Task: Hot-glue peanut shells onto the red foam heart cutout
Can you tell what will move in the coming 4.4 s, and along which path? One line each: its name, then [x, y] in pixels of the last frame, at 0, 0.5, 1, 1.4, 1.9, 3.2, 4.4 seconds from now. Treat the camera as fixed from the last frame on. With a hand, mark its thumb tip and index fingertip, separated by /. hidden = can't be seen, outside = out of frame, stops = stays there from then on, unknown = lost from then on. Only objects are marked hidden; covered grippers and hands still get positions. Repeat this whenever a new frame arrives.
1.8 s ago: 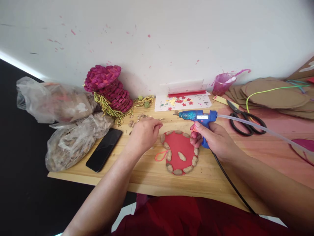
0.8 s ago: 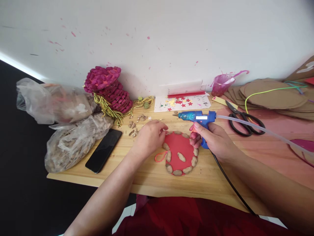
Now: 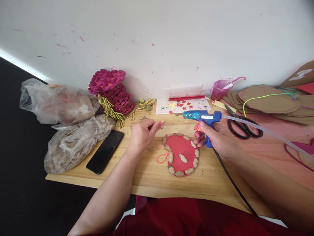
blue hot glue gun: [205, 117] [207, 115] [207, 115] [206, 115] [205, 116] [212, 112] [225, 107]
left hand: [160, 122]/[159, 128] [127, 107]/[134, 104] [107, 104]/[125, 110] [168, 130]/[170, 126] [169, 134]/[170, 136] [167, 133]/[170, 134] [179, 118]/[178, 119]
right hand: [197, 122]/[198, 129] [199, 119]/[200, 127] [198, 119]/[201, 126] [198, 119]/[198, 127] [198, 120]/[197, 128] [205, 117]/[201, 125] [217, 107]/[212, 118]

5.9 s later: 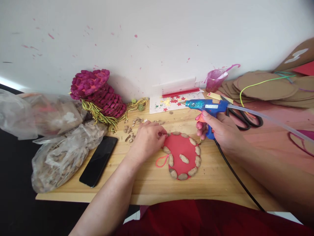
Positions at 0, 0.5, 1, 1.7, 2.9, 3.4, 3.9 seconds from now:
blue hot glue gun: [209, 107] [208, 107] [208, 107] [208, 108] [209, 121] [207, 127] [206, 127]
left hand: [164, 134]/[166, 136] [162, 134]/[165, 134] [163, 130]/[162, 136] [164, 135]/[166, 135] [164, 121]/[161, 125] [163, 122]/[162, 124] [163, 123]/[162, 123]
right hand: [200, 111]/[201, 121] [200, 111]/[200, 121] [200, 112]/[200, 121] [200, 112]/[199, 121] [199, 131]/[196, 137] [197, 138]/[195, 143] [196, 139]/[195, 142]

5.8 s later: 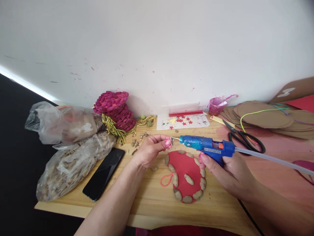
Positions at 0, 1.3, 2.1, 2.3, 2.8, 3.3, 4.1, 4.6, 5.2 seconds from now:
right hand: [201, 155]/[203, 164] [200, 155]/[204, 164] [201, 155]/[203, 165] [201, 154]/[204, 165] [201, 154]/[205, 164] [200, 159]/[200, 164] [200, 161]/[199, 164] [200, 159]/[194, 158] [200, 158]/[196, 158]

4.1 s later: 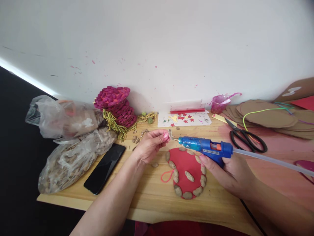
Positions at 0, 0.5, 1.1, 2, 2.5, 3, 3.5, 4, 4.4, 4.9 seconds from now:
blue hot glue gun: [208, 147] [208, 147] [210, 147] [206, 141] [204, 138] stops
small peanut shell piece: [170, 134] [170, 134] [170, 133] [169, 135] [175, 149] hidden hidden hidden [170, 147] [175, 149]
left hand: [170, 135]/[168, 137] [169, 135]/[168, 137] [170, 135]/[168, 137] [170, 135]/[168, 137] [170, 148]/[174, 150] [171, 150]/[172, 151] [172, 150]/[172, 151] [172, 150]/[172, 152] [166, 145]/[170, 145] [171, 149]/[174, 150]
right hand: [202, 158]/[201, 161] [201, 156]/[196, 156] [202, 155]/[197, 155] unknown

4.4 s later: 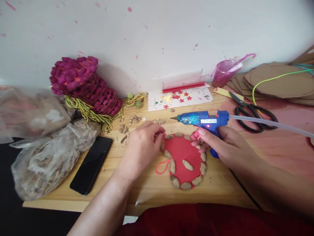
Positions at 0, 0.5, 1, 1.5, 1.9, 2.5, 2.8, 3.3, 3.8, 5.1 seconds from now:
left hand: [159, 133]/[163, 133] [165, 136]/[169, 138] [165, 136]/[168, 138] [164, 137]/[168, 139] [161, 129]/[163, 130] [160, 133]/[169, 133] [160, 136]/[171, 135] [157, 143]/[172, 135] [154, 147]/[171, 134] [162, 146]/[171, 137]

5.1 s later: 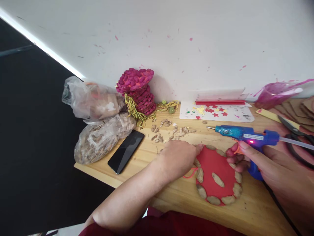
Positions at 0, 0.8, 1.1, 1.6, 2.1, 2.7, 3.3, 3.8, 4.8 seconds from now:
blue hot glue gun: hidden [250, 137] [250, 137] [249, 136] [253, 136] [257, 134] [255, 135] [286, 129] [299, 124]
red foam heart edged with peanut shells: [218, 174] [218, 174] [218, 174] [218, 174] [218, 174] [218, 174] [218, 174] [212, 182] [257, 225]
left hand: [193, 152]/[201, 147] [193, 153]/[201, 147] [192, 153]/[201, 147] [191, 152]/[199, 148] [197, 154]/[204, 153] [208, 174]/[201, 172] [186, 168]/[187, 168] [195, 164]/[184, 161] [263, 198]/[233, 179]

